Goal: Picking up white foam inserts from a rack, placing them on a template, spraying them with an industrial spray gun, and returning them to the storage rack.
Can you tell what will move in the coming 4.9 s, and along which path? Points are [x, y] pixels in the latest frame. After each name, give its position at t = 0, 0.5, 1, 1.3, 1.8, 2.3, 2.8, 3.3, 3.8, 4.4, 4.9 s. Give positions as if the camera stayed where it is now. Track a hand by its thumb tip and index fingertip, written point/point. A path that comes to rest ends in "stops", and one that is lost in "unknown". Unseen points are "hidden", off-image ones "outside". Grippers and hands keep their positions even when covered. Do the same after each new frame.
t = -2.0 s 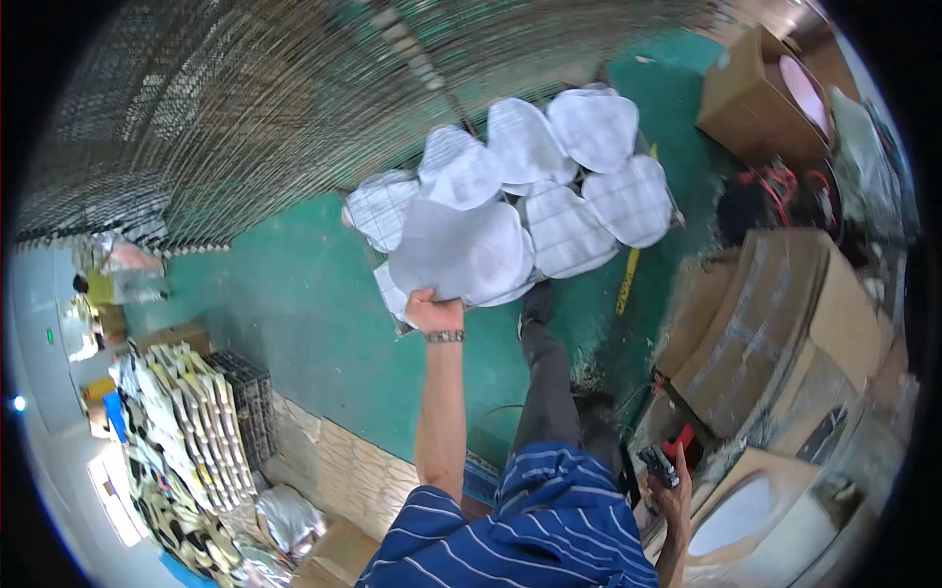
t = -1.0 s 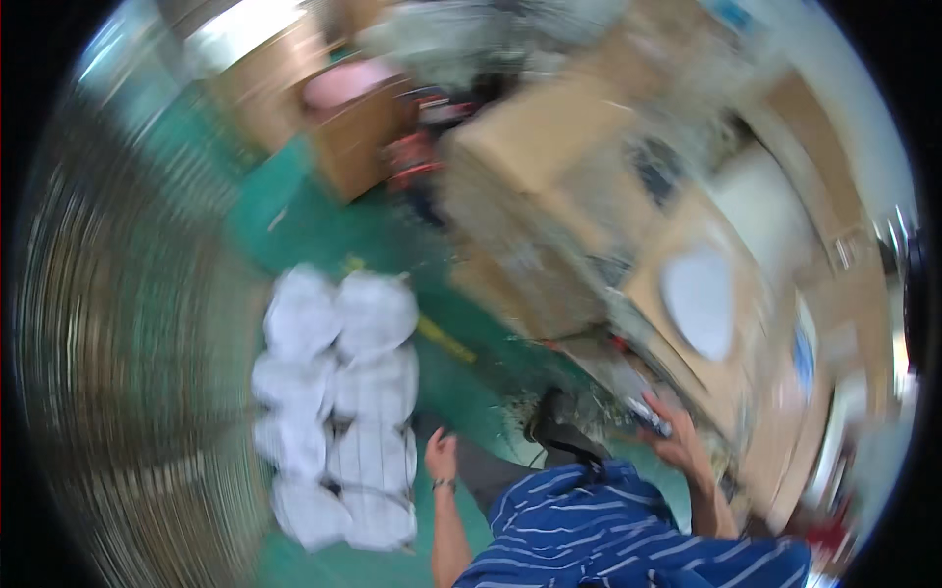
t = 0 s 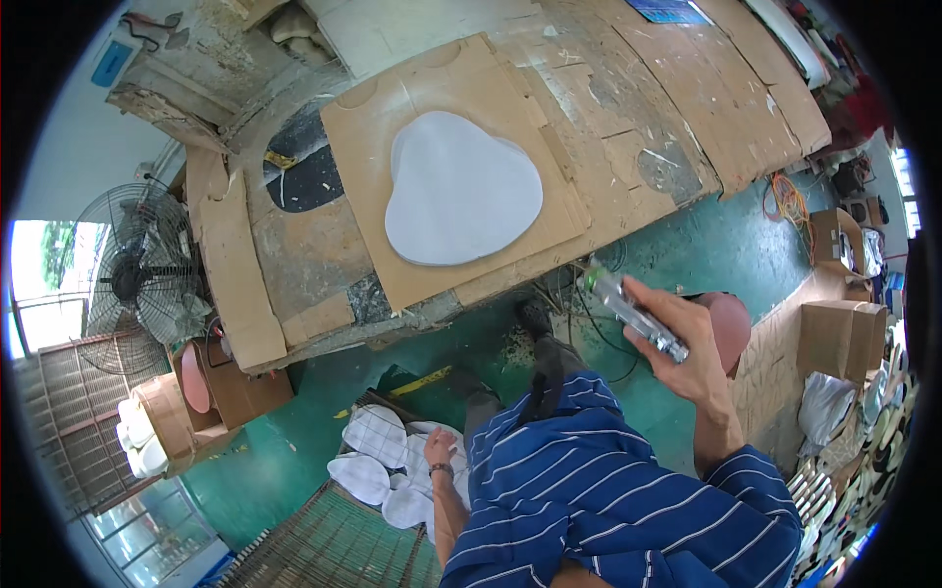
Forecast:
metal spray gun: [633, 312] [633, 363] [615, 280] [648, 320] [662, 387] [667, 407] [675, 381] [608, 327] [485, 248] [496, 271] [472, 398]
white foam insert: [461, 191] [461, 191] [461, 191] [461, 191] [461, 191] [461, 191] [461, 191] [465, 187] [465, 161] [376, 453] [508, 549]
left hand: [445, 431]/[440, 426] [438, 428]/[434, 422] [438, 426]/[438, 422] [439, 415]/[436, 411] [411, 308]/[406, 298] [389, 253]/[381, 243] [403, 251]/[393, 240] [405, 252]/[391, 242] [415, 198]/[416, 195] [410, 472]/[389, 459] [524, 558]/[522, 557]
right hand: [633, 334]/[631, 279] [636, 378]/[627, 324] [613, 303]/[612, 246] [652, 340]/[648, 279] [680, 409]/[667, 342] [679, 435]/[665, 375] [664, 401]/[675, 349] [613, 344]/[604, 304] [487, 265]/[484, 231] [506, 284]/[482, 254] [484, 410]/[454, 386]

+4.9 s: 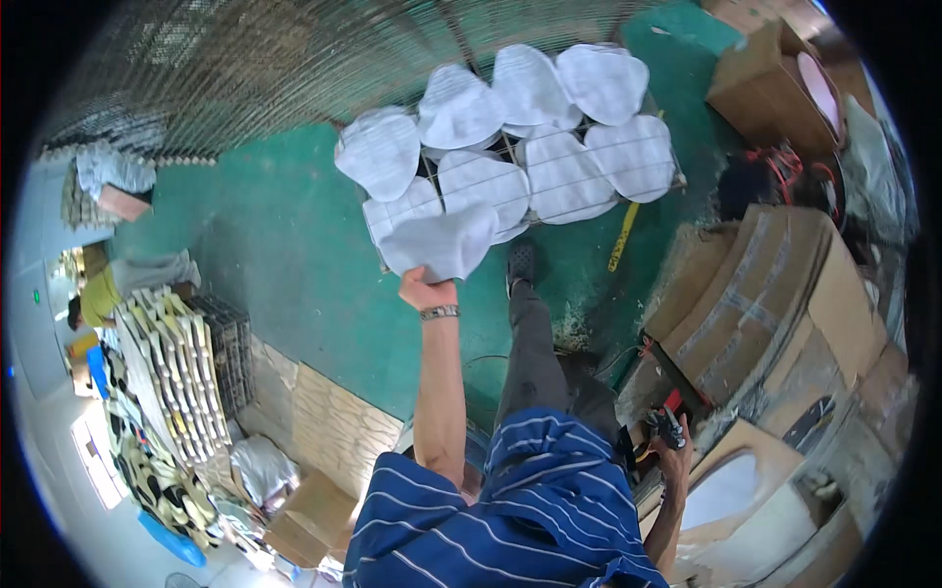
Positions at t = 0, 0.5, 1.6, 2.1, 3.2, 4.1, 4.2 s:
metal spray gun: [667, 428] [655, 383] outside outside outside outside outside
white foam insert: [440, 243] [404, 222] hidden hidden hidden hidden hidden
left hand: [417, 265]/[413, 251] [404, 262]/[408, 258] [558, 288]/[554, 269] [639, 295]/[641, 272] [650, 305]/[650, 290] [681, 341]/[685, 331] [693, 354]/[698, 347]
right hand: [658, 439]/[681, 413] [639, 392]/[660, 372] outside outside outside outside outside

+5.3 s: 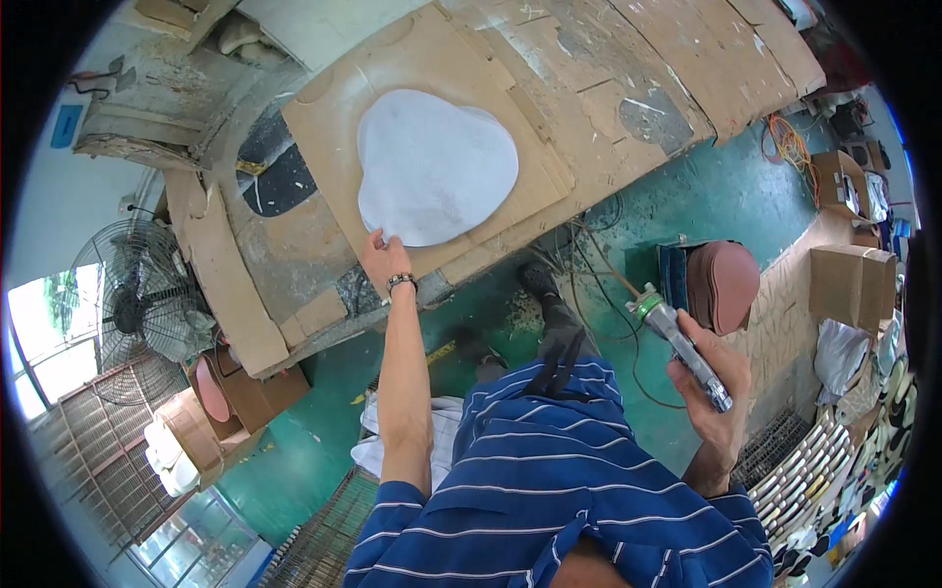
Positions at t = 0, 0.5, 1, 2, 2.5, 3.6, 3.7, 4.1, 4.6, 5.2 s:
metal spray gun: [681, 347] [675, 328] [563, 271] [450, 420] [469, 400] [618, 331] [616, 328] [615, 353] [628, 372] [593, 286]
white foam insert: [436, 168] [433, 165] [297, 123] [464, 491] [505, 464] stops
left hand: [391, 238]/[377, 231] [394, 227]/[394, 213] [272, 184]/[264, 166] [487, 507]/[481, 507] [529, 422]/[536, 413] [437, 386]/[439, 385] [432, 384]/[435, 383] [426, 385]/[427, 383] [435, 390]/[439, 389] [434, 387]/[436, 385]
right hand: [674, 373]/[685, 317] [669, 343]/[675, 287] [569, 289]/[550, 244] [458, 427]/[446, 413] [473, 408]/[464, 392] [620, 353]/[610, 297] [617, 348]/[610, 291] [616, 366]/[603, 314] [624, 387]/[612, 333] [593, 308]/[584, 247]

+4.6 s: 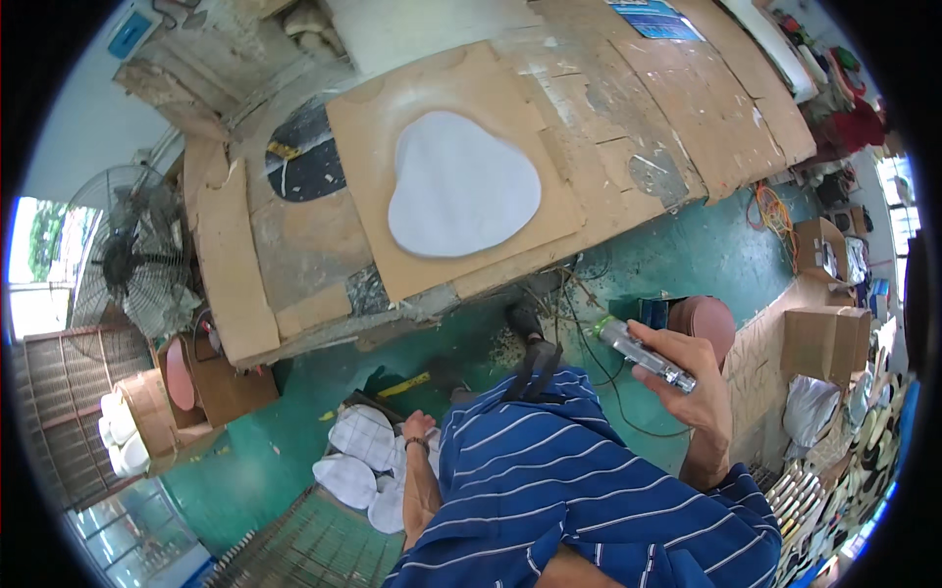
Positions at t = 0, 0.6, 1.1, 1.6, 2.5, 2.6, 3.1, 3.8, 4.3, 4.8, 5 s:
metal spray gun: [645, 354] [623, 276] [630, 308] [649, 309] [688, 336] [666, 359] [673, 355] [530, 250] [520, 292] [488, 352] [473, 372]
white foam insert: [461, 187] [461, 187] [461, 187] [461, 187] [461, 187] [461, 187] [466, 188] [444, 102] [337, 445] [402, 526] [402, 521]
left hand: [418, 408]/[422, 408] [418, 405]/[419, 404] [417, 392]/[418, 392] [422, 393]/[423, 392] [404, 275]/[399, 268] [398, 260]/[392, 254] [412, 250]/[397, 243] [394, 146]/[383, 110] [361, 460]/[325, 442] [422, 523]/[414, 521] [436, 520]/[433, 521]
right hand: [640, 371]/[634, 319] [619, 298]/[620, 243] [638, 339]/[633, 273] [641, 338]/[644, 280] [674, 358]/[684, 309] [663, 375]/[668, 326] [666, 378]/[674, 329] [536, 270]/[527, 226] [537, 300]/[508, 268] [500, 355]/[466, 341] [482, 380]/[460, 362]

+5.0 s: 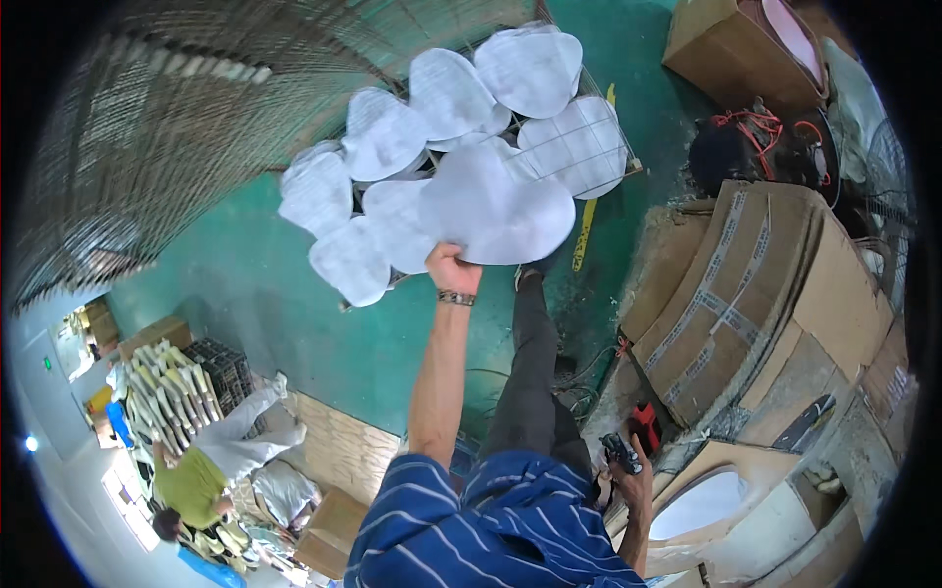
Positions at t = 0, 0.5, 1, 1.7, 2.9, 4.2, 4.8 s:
metal spray gun: [620, 453] [610, 427] [606, 436] [623, 568] outside outside outside
white foam insert: [495, 209] [467, 153] [491, 184] [532, 233] hidden hidden hidden
left hand: [454, 245]/[453, 233] [451, 170]/[445, 152] [506, 238]/[506, 244] [564, 296]/[559, 294] [588, 327]/[583, 320] [611, 335]/[607, 328] [620, 349]/[617, 342]
right hand: [613, 466]/[631, 437] [603, 437]/[620, 412] [602, 444]/[613, 427] [613, 570]/[636, 565] outside outside outside

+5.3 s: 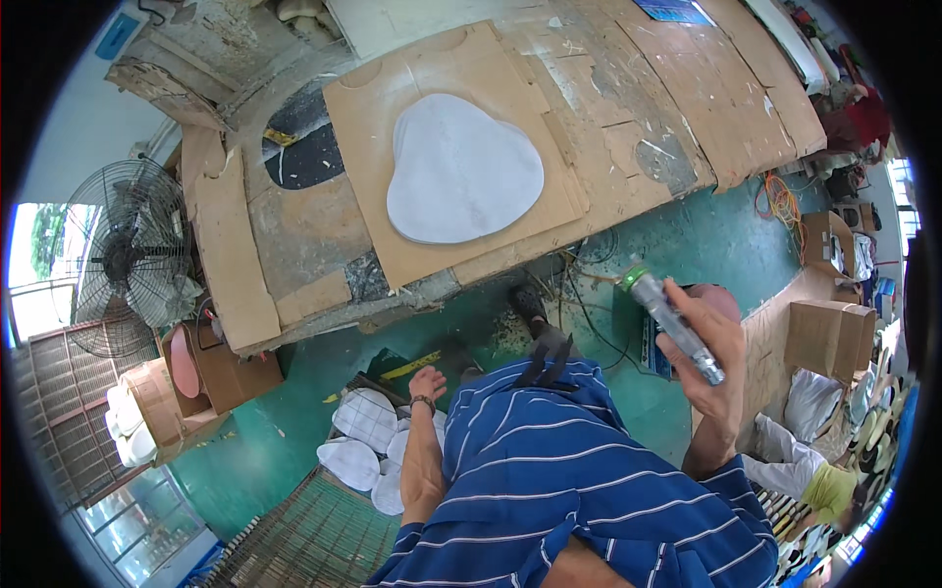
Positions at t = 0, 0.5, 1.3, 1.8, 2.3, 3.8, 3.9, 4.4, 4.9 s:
metal spray gun: [673, 323] [633, 359] [661, 338] [664, 278] [516, 231] [473, 372] [469, 374] [458, 370] [463, 342]
white foam insert: [462, 171] [462, 171] [465, 170] [462, 169] [452, 131] [354, 425] [363, 416] [356, 434] [356, 434]
left hand: [432, 367]/[432, 365] [422, 309]/[417, 301] [409, 226]/[402, 221] [405, 220]/[407, 218] [417, 147]/[408, 131] [382, 440]/[380, 435] [389, 441]/[395, 434] [378, 492]/[374, 504] [361, 556]/[356, 561]
right hand: [672, 351]/[668, 289] [639, 382]/[635, 323] [667, 363]/[664, 297] [657, 301]/[658, 240] [527, 245]/[516, 197] [474, 381]/[467, 354] [471, 383]/[461, 358] [459, 380]/[453, 359] [470, 349]/[452, 336]

